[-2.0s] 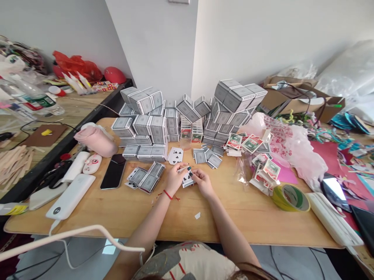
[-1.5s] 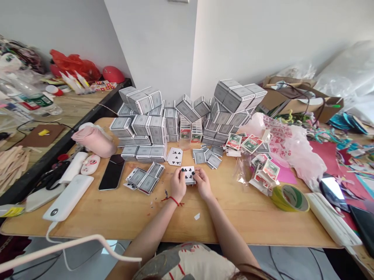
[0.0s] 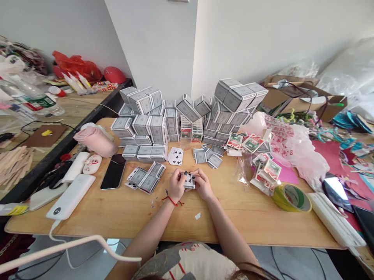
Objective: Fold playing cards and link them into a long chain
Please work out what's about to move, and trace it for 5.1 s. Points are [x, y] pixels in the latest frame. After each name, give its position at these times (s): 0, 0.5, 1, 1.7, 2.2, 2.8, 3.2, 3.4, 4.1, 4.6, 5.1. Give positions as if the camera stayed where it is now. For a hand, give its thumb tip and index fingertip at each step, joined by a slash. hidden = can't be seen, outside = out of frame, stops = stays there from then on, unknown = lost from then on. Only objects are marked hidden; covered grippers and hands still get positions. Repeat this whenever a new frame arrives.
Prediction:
left hand: [185, 175]/[185, 176] [186, 173]/[187, 170] [188, 175]/[189, 173] [188, 171]/[189, 173] [190, 173]/[192, 174] [189, 168]/[190, 171] [189, 173]/[188, 174] [186, 173]/[186, 167] [184, 172]/[189, 167] [189, 173]/[193, 169] [182, 168]/[182, 166]
right hand: [193, 176]/[193, 176] [192, 175]/[193, 177] [188, 177]/[188, 178] [188, 179]/[185, 182] [192, 177]/[187, 179] [193, 178]/[188, 176] [195, 175]/[194, 177] [194, 174]/[194, 173] [192, 176]/[191, 169] [197, 174]/[193, 174] [199, 172]/[191, 174]

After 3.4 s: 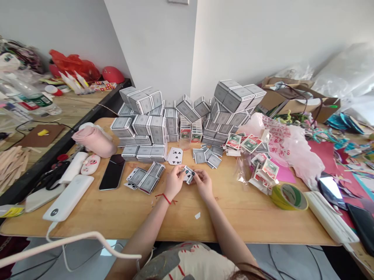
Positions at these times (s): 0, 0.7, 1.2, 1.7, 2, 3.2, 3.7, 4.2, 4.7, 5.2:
left hand: [185, 173]/[186, 167] [183, 172]/[188, 167] [188, 173]/[193, 169] [181, 168]/[182, 166] [179, 171]/[178, 168] [189, 185]/[190, 185] [190, 184]/[193, 184] [195, 185]/[195, 185] [189, 175]/[189, 181] [192, 182]/[189, 170]
right hand: [194, 174]/[194, 173] [191, 176]/[191, 169] [196, 173]/[192, 173] [198, 172]/[190, 174] [202, 171]/[195, 171] [196, 175]/[194, 169] [197, 175]/[194, 169] [197, 174]/[196, 170] [192, 182]/[195, 169] [197, 177]/[198, 166]

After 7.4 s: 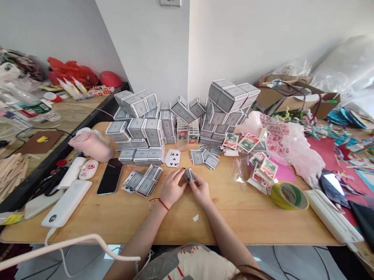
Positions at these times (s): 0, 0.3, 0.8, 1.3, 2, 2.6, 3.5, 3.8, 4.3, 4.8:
folded grey-backed playing card: [189, 176] [188, 175] [188, 175] [188, 175] [191, 165] [189, 161] [188, 163] [189, 163] [186, 161] [186, 162]
left hand: [185, 182]/[186, 170] [184, 182]/[186, 171] [188, 180]/[186, 173] [183, 168]/[183, 180] [178, 168]/[175, 160] [186, 173]/[187, 164] [190, 169]/[189, 157] [192, 169]/[190, 157] [188, 167]/[186, 155] [188, 168]/[187, 155]
right hand: [191, 180]/[188, 172] [190, 182]/[187, 173] [194, 177]/[191, 175] [193, 179]/[193, 182] [197, 173]/[196, 168] [196, 160]/[197, 160] [208, 157]/[208, 157] [206, 160]/[210, 154] [203, 159]/[204, 153] [203, 159]/[205, 154]

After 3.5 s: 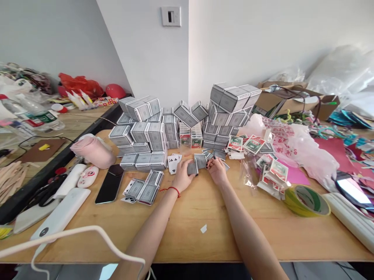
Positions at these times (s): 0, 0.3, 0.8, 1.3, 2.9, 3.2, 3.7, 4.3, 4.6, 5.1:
folded grey-backed playing card: [210, 159] [208, 161] [205, 161] [205, 161] [203, 168] stops
right hand: [213, 160]/[214, 160] [211, 164]/[214, 157] [208, 163]/[209, 157] [208, 162]/[210, 158] [206, 166]/[205, 162] unknown

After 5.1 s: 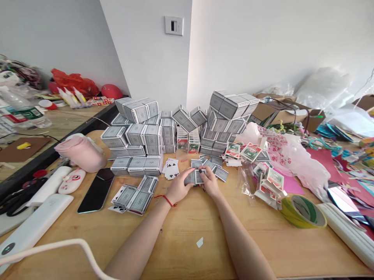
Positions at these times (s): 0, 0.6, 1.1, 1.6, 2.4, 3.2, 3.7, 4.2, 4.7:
folded grey-backed playing card: [191, 177] [184, 172] [176, 167] [176, 167] [184, 176] [186, 180] [190, 182] [190, 182] [185, 174]
folded grey-backed playing card: [200, 177] [194, 170] [197, 169] [198, 169] [201, 178] [201, 181] [201, 182] [201, 183] [198, 173]
left hand: [191, 184]/[194, 169] [186, 178]/[186, 163] [178, 173]/[178, 160] [178, 173]/[178, 160] [185, 183]/[188, 168] [187, 187]/[192, 172] [192, 189]/[195, 174] [192, 190]/[196, 174] [188, 180]/[189, 167]
right hand: [201, 172]/[200, 170] [195, 177]/[198, 162] [195, 177]/[200, 166] [196, 177]/[200, 166] [203, 172]/[198, 170] [201, 173]/[199, 176] [200, 174]/[201, 176] [200, 174]/[202, 178] [198, 175]/[198, 166]

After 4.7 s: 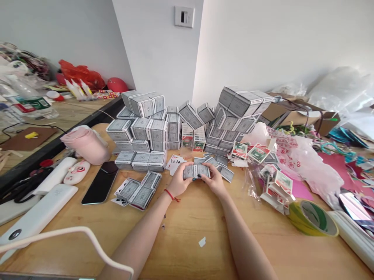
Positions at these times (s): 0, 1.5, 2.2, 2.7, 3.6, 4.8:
folded grey-backed playing card: [189, 172] [184, 176] [185, 175] [197, 161] [197, 161] [194, 166]
folded grey-backed playing card: [203, 171] [194, 180] [195, 180] [204, 170] [204, 170] [200, 171]
grey-backed playing card: hidden hidden [176, 161] [179, 164] [178, 163] [186, 161]
left hand: [192, 178]/[194, 164] [182, 164]/[184, 162] [183, 165]/[186, 163] [187, 173]/[184, 163] [183, 169]/[184, 166] [189, 170]/[189, 175]
right hand: [202, 174]/[203, 165] [188, 188]/[188, 170] [188, 186]/[190, 168] [197, 173]/[205, 163] [198, 172]/[203, 165] [196, 176]/[201, 163]

